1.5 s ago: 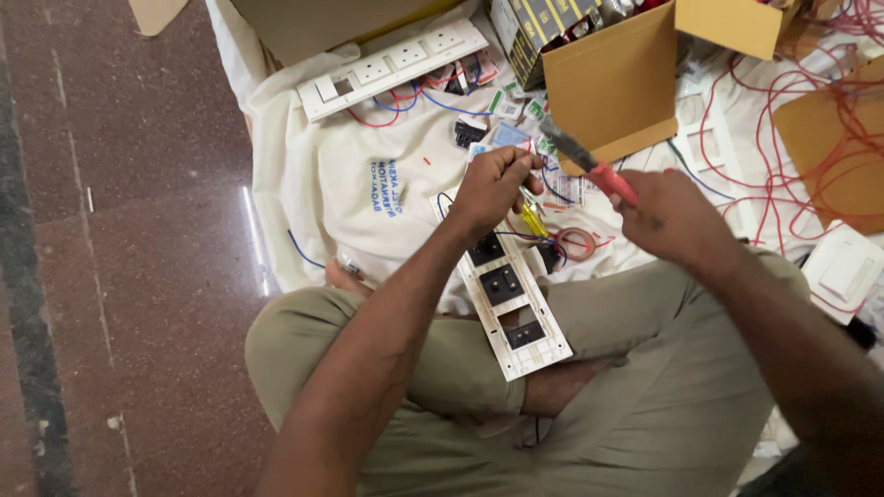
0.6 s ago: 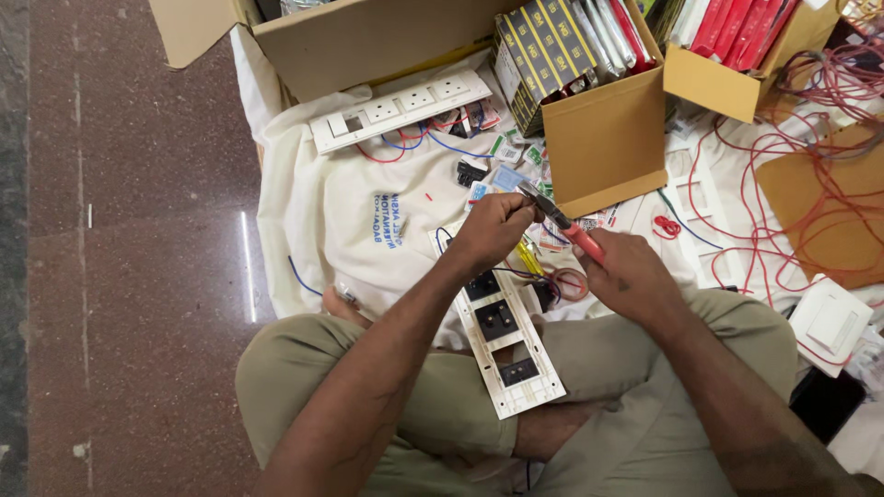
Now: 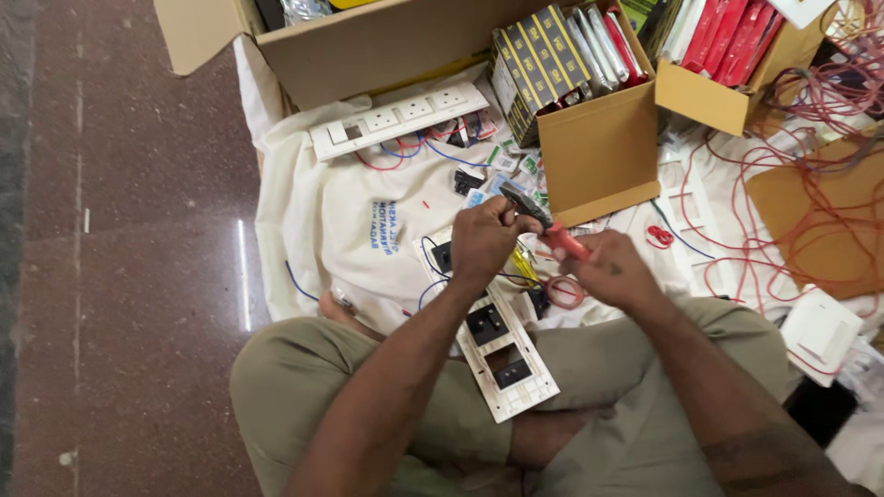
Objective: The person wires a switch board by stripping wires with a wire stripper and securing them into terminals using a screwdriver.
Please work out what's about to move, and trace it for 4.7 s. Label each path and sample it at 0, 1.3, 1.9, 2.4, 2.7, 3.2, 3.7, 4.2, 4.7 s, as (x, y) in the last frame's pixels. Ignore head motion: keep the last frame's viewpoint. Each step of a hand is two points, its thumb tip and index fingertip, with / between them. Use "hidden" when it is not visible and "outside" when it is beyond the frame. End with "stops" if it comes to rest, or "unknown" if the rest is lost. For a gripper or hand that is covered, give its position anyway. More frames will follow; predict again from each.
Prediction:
red-handled wire stripper pliers: (548, 229) (564, 257) (564, 257) (548, 239) (545, 241) (537, 247) stops
short red wire: (515, 218) (488, 210) (525, 206) (505, 216) (524, 218) (497, 222) (504, 212) (524, 230) (523, 236)
left hand: (527, 217)/(503, 231) (489, 150)/(487, 160) (530, 186)/(532, 191) (511, 181)/(523, 182) (523, 202)/(521, 197) (479, 199)/(479, 193) (500, 194)/(495, 196) (518, 230)/(517, 228) (522, 237)/(519, 235)
right hand: (564, 265)/(563, 264) (503, 257)/(509, 256) (538, 223)/(541, 218) (549, 261)/(571, 227) (537, 218)/(534, 194) (606, 170)/(601, 172) (513, 208)/(507, 202) (536, 239)/(534, 226) (530, 238)/(535, 227)

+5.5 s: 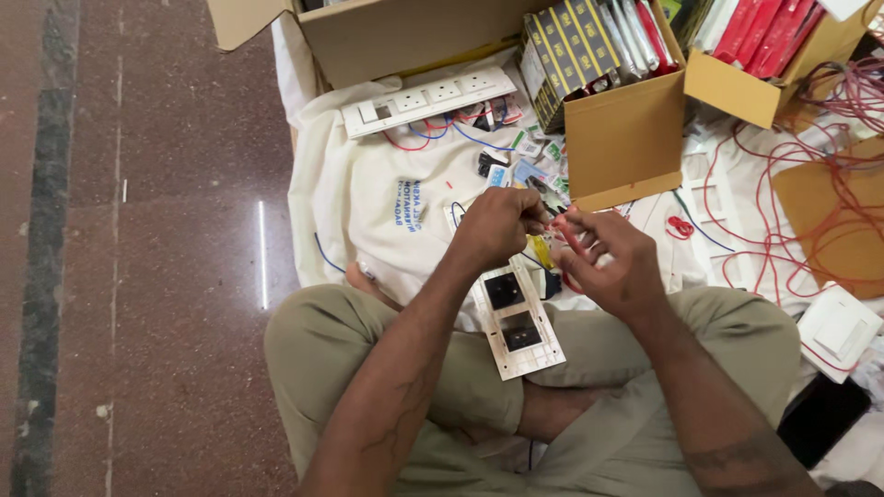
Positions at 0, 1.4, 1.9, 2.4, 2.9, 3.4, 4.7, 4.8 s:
yellow screwdriver: (540, 250) (540, 250) (540, 250) (540, 250) (540, 250) (540, 250) (554, 239) (565, 235)
left hand: (531, 222)/(540, 220) (545, 240)/(547, 236) (540, 241)/(543, 235) (534, 237)/(542, 231) (549, 235)/(549, 228) (545, 229)/(551, 226) (532, 250)/(540, 236) (532, 253)/(538, 242)
right hand: (562, 245)/(566, 225) (575, 249)/(579, 224) (568, 245)/(562, 254) (562, 237)/(566, 227) (562, 233)/(559, 241) (558, 238)/(558, 223) stops

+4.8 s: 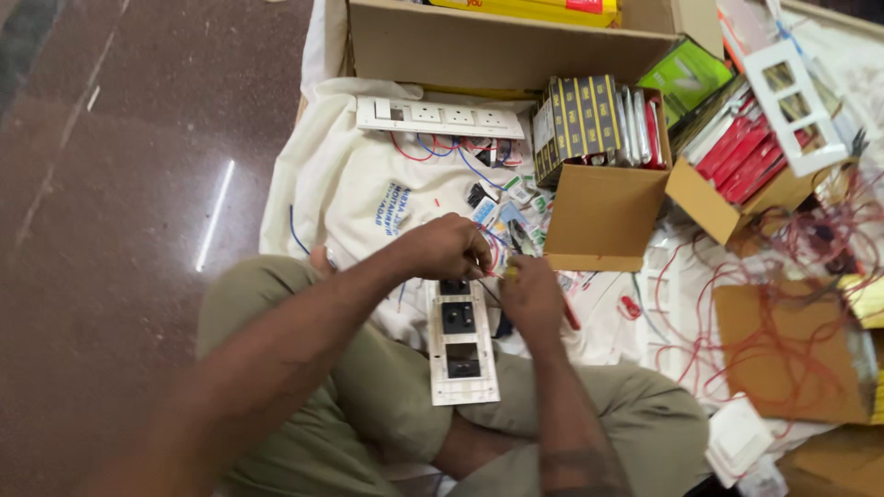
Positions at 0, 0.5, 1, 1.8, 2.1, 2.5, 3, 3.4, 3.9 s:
yellow screwdriver: (508, 273) (516, 301) (487, 284) (469, 285) (459, 288) (482, 271) (511, 252) (533, 236) (490, 264)
short red wire: (489, 269) (469, 265) (463, 271) (470, 273) (471, 265) (473, 249) (466, 257) (466, 269) (475, 258)
left hand: (474, 278)/(482, 270) (445, 271)/(454, 272) (440, 272)/(441, 270) (454, 270)/(463, 273) (461, 260)/(471, 265) (459, 257)/(466, 254) (458, 256)/(473, 253) (454, 260)/(467, 267) (469, 248)/(480, 249)
right hand: (506, 275)/(511, 262) (497, 306)/(508, 295) (475, 293)/(486, 278) (467, 296)/(472, 282) (460, 307)/(458, 291) (450, 298)/(444, 279) (449, 302)/(470, 285) (509, 265)/(521, 257) (475, 269)/(490, 274)

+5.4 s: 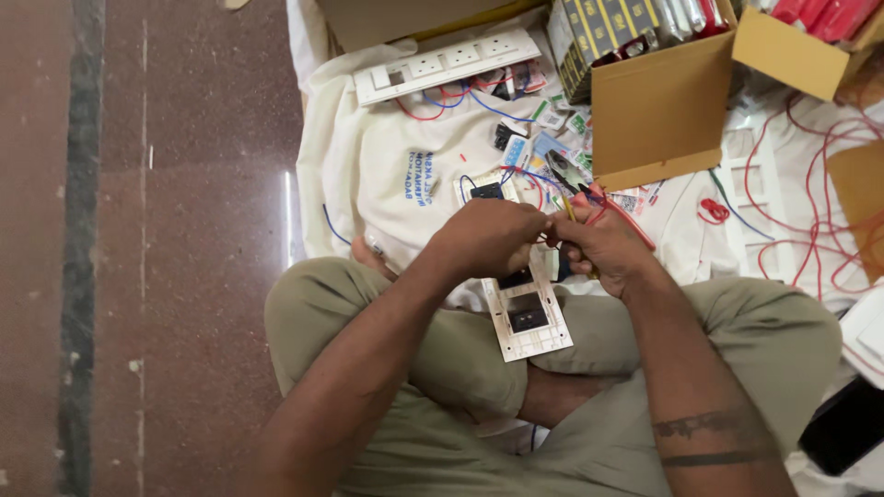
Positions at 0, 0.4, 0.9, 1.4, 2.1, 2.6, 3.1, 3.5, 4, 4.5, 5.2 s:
yellow screwdriver: (568, 210) (562, 215) (566, 223) (564, 229) (568, 229) (569, 236) (572, 236) (566, 239) (576, 234) (571, 234) (571, 244)
white switch board with black socket backs: (512, 268) (512, 268) (512, 268) (509, 250) (508, 245) (504, 247) (506, 242) (504, 245) (511, 234) (504, 233) (508, 242)
left hand: (519, 247)/(538, 240) (531, 244)/(533, 235) (521, 262)/(514, 253) (517, 253)/(521, 259) (508, 244)/(509, 246) (507, 246)/(504, 248) (508, 245)/(491, 241) (506, 245)/(494, 243) (532, 276)/(494, 235) (527, 267)/(486, 232) (518, 274)/(492, 243)
right hand: (552, 222)/(549, 227) (543, 225)/(543, 228) (540, 248)/(543, 248) (538, 257)/(544, 251) (541, 252)/(542, 243) (537, 256)/(538, 246) (539, 258)/(536, 243) (536, 258)/(538, 248) (543, 249)/(545, 241) (539, 253)/(541, 244) (538, 257)/(540, 249)

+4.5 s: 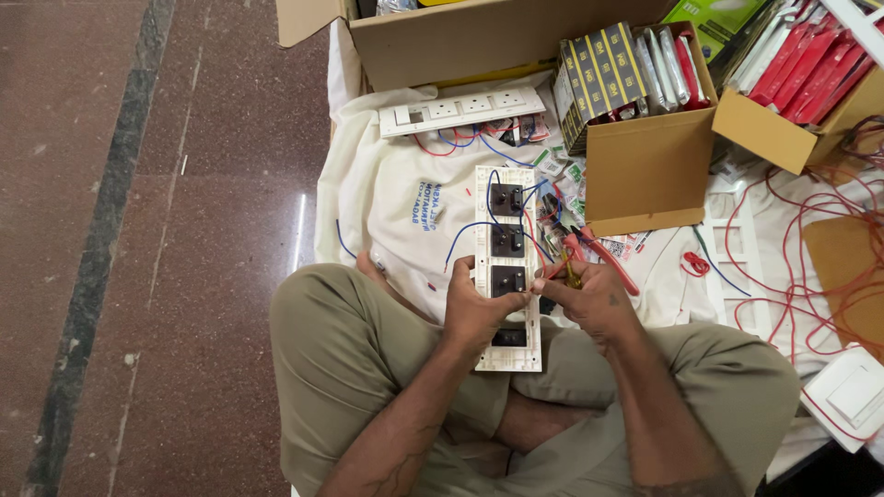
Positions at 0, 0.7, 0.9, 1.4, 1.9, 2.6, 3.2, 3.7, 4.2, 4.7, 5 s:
yellow screwdriver: (570, 271) (571, 280) (589, 279) (569, 297) (543, 293) (536, 293) (561, 266) (550, 258) (529, 255) (532, 245) (525, 253)
white switch board with black socket backs: (508, 264) (512, 273) (509, 279) stops
left hand: (527, 297)/(491, 261) (519, 304)/(497, 274) (517, 308)/(496, 279) (517, 310)/(508, 287) stops
right hand: (539, 284)/(543, 277) (538, 289)/(541, 282) (565, 292)/(576, 276) (551, 302)/(565, 289) (546, 291)/(561, 289) (540, 282)/(563, 290) (543, 268)/(555, 259) (535, 267)/(544, 249) (531, 250)/(543, 244) (528, 258)/(530, 245) (529, 257)/(533, 239)

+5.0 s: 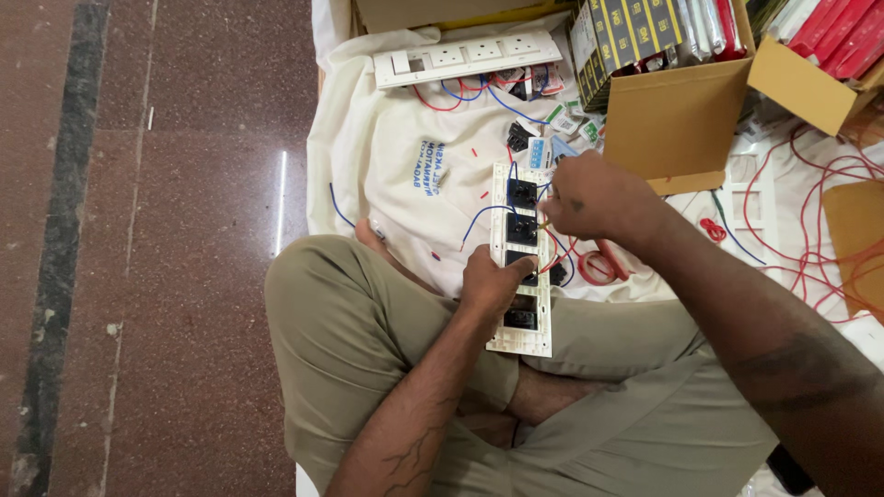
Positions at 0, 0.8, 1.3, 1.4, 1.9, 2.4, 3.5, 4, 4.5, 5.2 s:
yellow screwdriver: (544, 221) (567, 225) (581, 228) (581, 228) (598, 215) (598, 220) (577, 227) (576, 228) (573, 226) (609, 243)
short red wire: (555, 254) (555, 254) (564, 235) (568, 246) (574, 238) (570, 236) (557, 237) (556, 235) (553, 232) (574, 252)
left hand: (533, 261)/(523, 256) (534, 260)/(521, 256) (538, 259)/(522, 244) (538, 259)/(521, 245) (539, 261)/(524, 249) (541, 259)/(525, 249) (527, 241)/(527, 234) (527, 232)/(529, 231) (527, 230)/(531, 233) (542, 232)/(536, 237)
right hand: (549, 225)/(552, 205) (547, 226)/(558, 198) (563, 249)/(576, 249) (565, 252)/(577, 262) (570, 225)/(567, 233) (576, 221)/(568, 232) (547, 241)/(549, 236) (546, 242)/(547, 235) (550, 233)/(559, 232) (612, 249)/(625, 225)

